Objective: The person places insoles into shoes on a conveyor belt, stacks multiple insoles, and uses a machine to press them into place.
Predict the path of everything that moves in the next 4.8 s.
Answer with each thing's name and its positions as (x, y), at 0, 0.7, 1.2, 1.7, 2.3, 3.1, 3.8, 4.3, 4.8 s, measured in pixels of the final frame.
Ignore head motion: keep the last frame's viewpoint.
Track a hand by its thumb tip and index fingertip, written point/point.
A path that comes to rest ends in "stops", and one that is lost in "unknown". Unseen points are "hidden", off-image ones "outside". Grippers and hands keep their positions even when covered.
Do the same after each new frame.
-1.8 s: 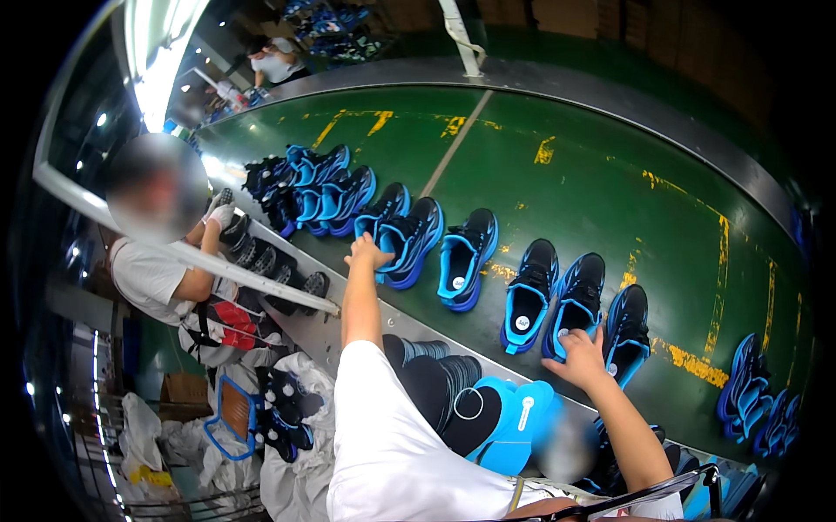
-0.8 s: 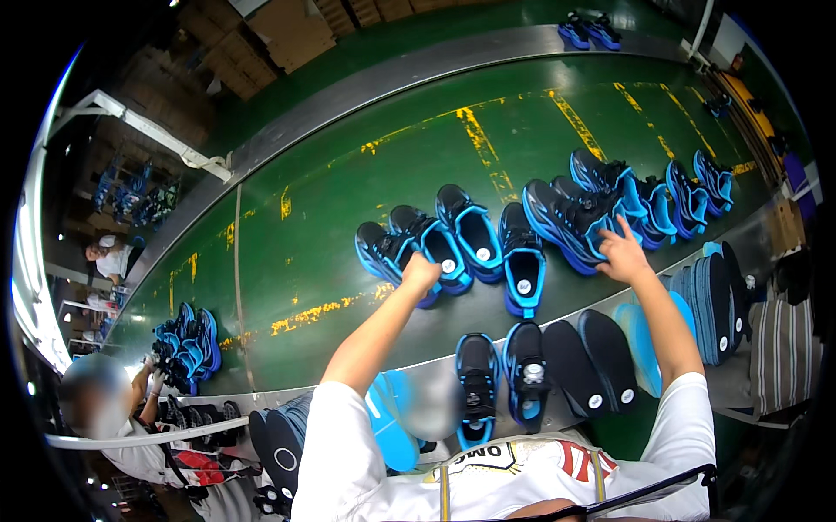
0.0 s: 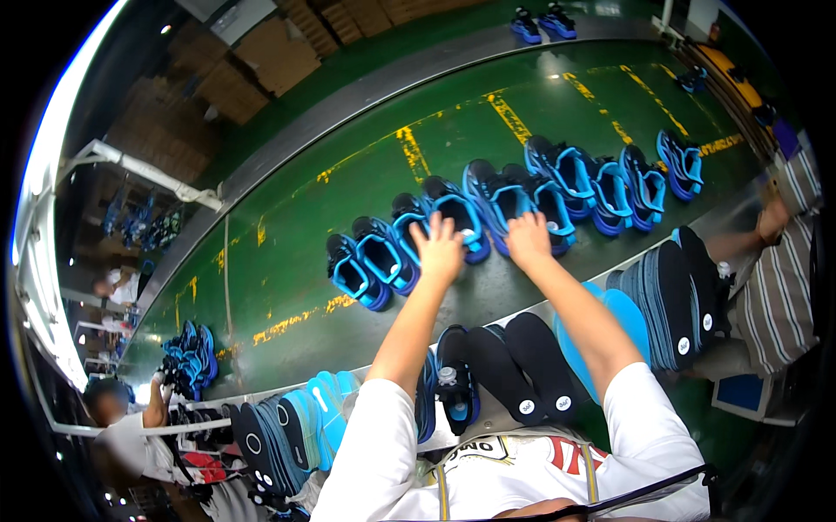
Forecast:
pair of black and blue sneakers: (443, 385) (443, 385) (443, 385) (443, 385) (443, 385) (443, 385) (443, 385) (443, 385) (483, 359)
left hand: (464, 253)/(457, 239) (598, 293)/(590, 271) (626, 241)/(623, 227) (646, 182)/(644, 156) (644, 167)/(639, 157) (525, 348)/(514, 330) (441, 381)/(438, 379) (471, 440)/(475, 426) (453, 417)/(456, 415)
right hand: (506, 243)/(511, 227) (698, 344)/(709, 322) (676, 348)/(686, 334) (596, 372)/(603, 349) (606, 361)/(612, 341) (628, 327)/(630, 305) (598, 230)/(606, 197) (496, 441)/(474, 399) (480, 428)/(472, 403)

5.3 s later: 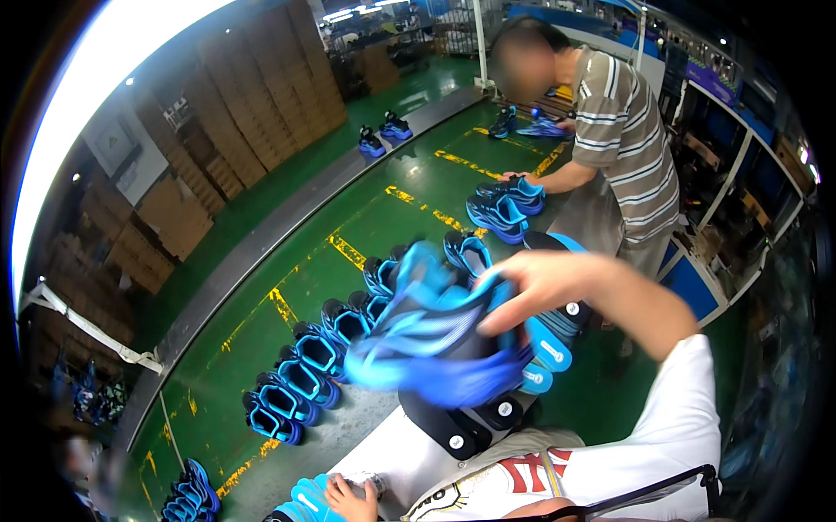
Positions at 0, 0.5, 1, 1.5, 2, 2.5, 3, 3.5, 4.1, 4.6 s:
pair of black and blue sneakers: (438, 333) (613, 206) (586, 221) (445, 105) stops
black and blue insole: hidden hidden hidden (483, 362) (483, 362) (499, 360) (495, 239) (472, 256) (473, 263) (475, 267)
left hand: (369, 486)/(337, 477) (372, 443)/(355, 434) (480, 309)/(473, 291) (478, 280)/(472, 276) (419, 270)/(420, 271) (471, 256)/(456, 237) (462, 237)/(452, 235) (459, 240)/(457, 247) stops
right hand: (486, 334)/(479, 318) (616, 220)/(616, 212) (608, 245)/(608, 232) (566, 255)/(559, 248) (512, 406)/(517, 387) (533, 380)/(529, 365) (504, 241)/(506, 247) (480, 268)/(482, 265) (480, 270)/(482, 271) (490, 278)/(486, 276)

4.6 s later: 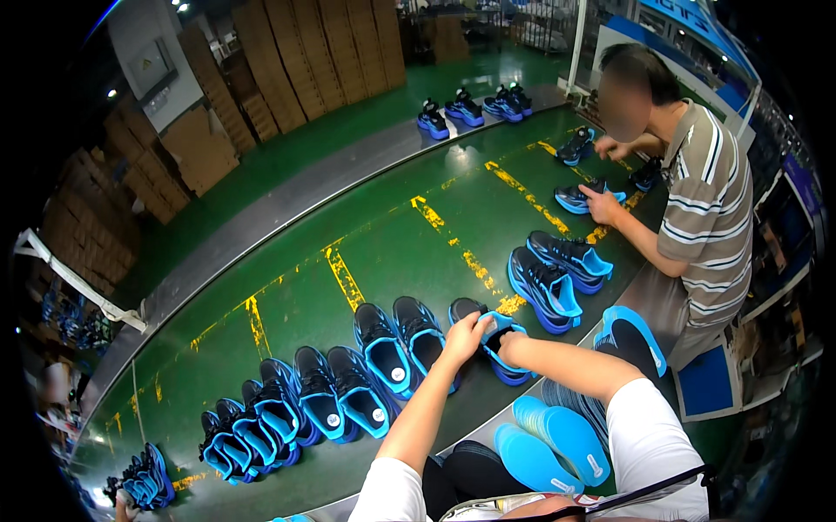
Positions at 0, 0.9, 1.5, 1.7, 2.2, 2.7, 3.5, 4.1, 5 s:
black and blue sneaker: (492, 341) (499, 345) (664, 262) (677, 278) (681, 272) (711, 246) (711, 246) (711, 246) hidden
black and blue sneaker: (543, 288) (543, 288) (543, 288) (543, 288) (536, 284) (525, 280) (490, 314) (493, 311) (488, 316)
black and blue sneaker: (571, 261) (571, 261) (571, 261) (571, 261) (571, 261) (567, 271) (525, 289) stops
black and blue insole: (441, 484) (441, 484) (441, 484) hidden hidden hidden (464, 464) (483, 460) (495, 318)
left hand: (490, 318)/(481, 321) (481, 327)/(479, 317) (452, 302)/(442, 307) (481, 321)/(475, 317) (565, 315)/(572, 290) (574, 301)/(563, 291) (440, 309)/(439, 314) (509, 319)/(486, 283) (482, 283)/(474, 298)
right hand: (511, 359)/(507, 352) (509, 375)/(508, 371) (654, 292)/(651, 281) (668, 300)/(667, 293) (664, 308)/(665, 301) (681, 339)/(683, 325) (491, 506)/(499, 479) (520, 499)/(518, 474) (511, 326)/(511, 325)

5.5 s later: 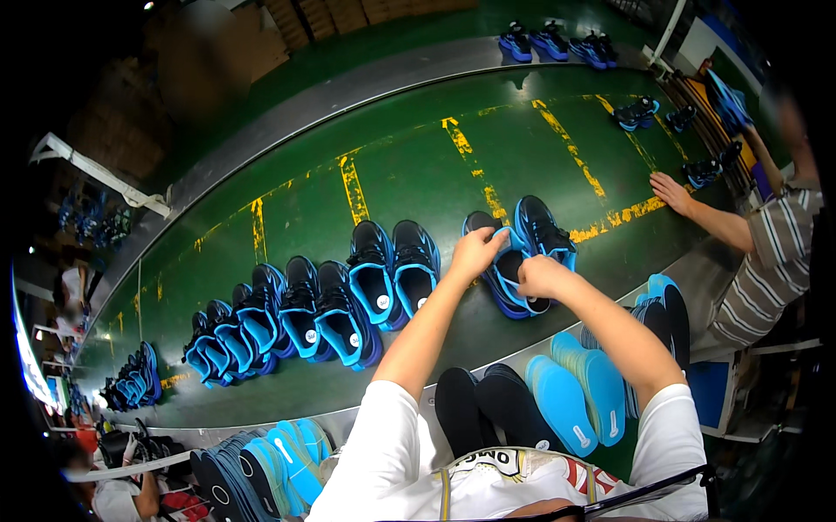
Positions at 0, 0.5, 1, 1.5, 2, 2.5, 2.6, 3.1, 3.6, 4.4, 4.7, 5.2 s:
black and blue insole: (513, 407) (513, 407) (513, 407) (513, 407) (513, 407) (545, 398) (546, 398) (582, 381) (594, 268) (566, 251) (559, 254) (555, 257)
left hand: (505, 232)/(492, 238) (504, 231)/(492, 246) (506, 242)/(498, 225) (506, 254)/(503, 234) (499, 250)/(498, 238) (500, 248)/(498, 241) (499, 242)/(496, 236) (556, 254)/(549, 228) (548, 218)/(532, 226) (558, 229)/(538, 230) (556, 228)/(538, 234) (558, 226)/(541, 222)
right hand: (522, 294)/(527, 289) (516, 285)/(515, 283) (521, 293)/(521, 288) (503, 309)/(496, 267) (516, 314)/(510, 277) (550, 432)/(565, 408) (547, 430)/(563, 408) (583, 412)/(594, 390) (576, 270)/(583, 271) (558, 270)/(556, 267) (548, 267)/(546, 265) (548, 275)/(545, 268)

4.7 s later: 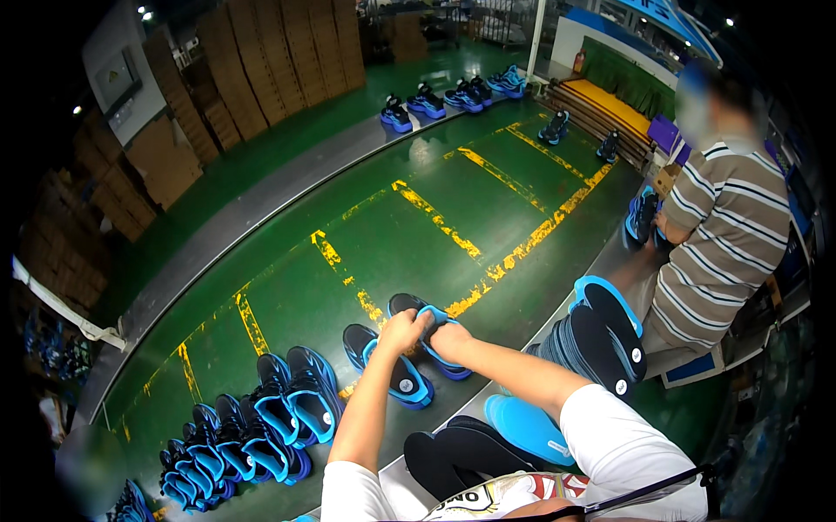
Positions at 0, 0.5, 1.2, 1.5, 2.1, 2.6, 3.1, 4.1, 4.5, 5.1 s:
left hand: (429, 312)/(418, 322) (432, 309)/(419, 308) (424, 324)/(417, 313) (431, 328)/(429, 323) (318, 515)/(315, 520) (385, 511)/(372, 509) outside unknown
right hand: (441, 347)/(441, 344) (453, 349)/(450, 342) (453, 372)/(452, 358) (454, 373)/(449, 350) (522, 428)/(513, 416) (482, 476)/(469, 474) (491, 475)/(479, 474) (517, 502)/(516, 483) (679, 376)/(690, 352) (625, 346)/(629, 310)

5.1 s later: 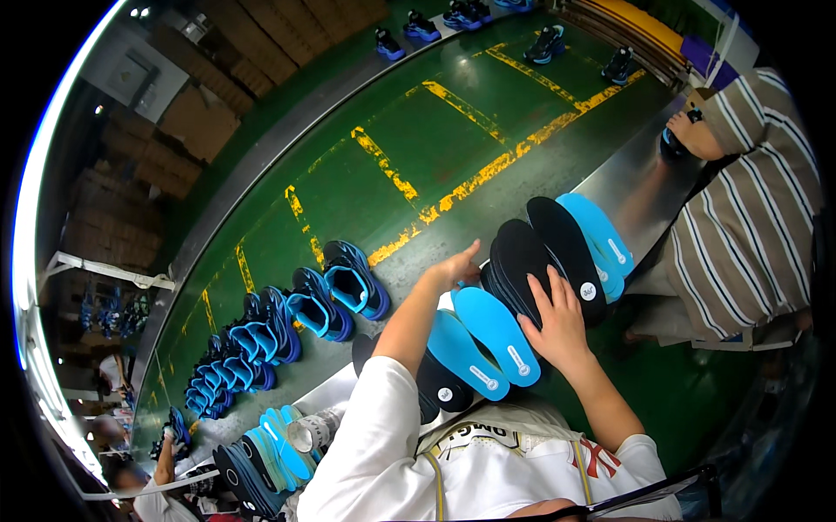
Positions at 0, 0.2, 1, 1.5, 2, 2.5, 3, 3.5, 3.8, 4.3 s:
stack of black and blue insoles: (525, 271) (525, 271) (525, 271) (525, 271) (525, 271) (525, 271) (543, 251) (541, 234) (467, 177) (424, 225)
left hand: (478, 244)/(479, 272) (483, 244)/(486, 272) (422, 237)/(417, 227) (278, 371)/(258, 363) (380, 317)/(372, 299) (505, 225)/(508, 246) (515, 233)/(513, 251) (515, 218)/(529, 226) (430, 180)/(450, 185) (407, 227)/(401, 224)
right hand: (526, 319)/(534, 278) (532, 315)/(538, 275) (552, 302)/(549, 266) (568, 282)/(563, 249) (559, 289)/(559, 250) (556, 296)/(560, 257) (557, 292)/(570, 249) (550, 275)/(557, 233) (485, 214)/(485, 163) (455, 220)/(469, 196)

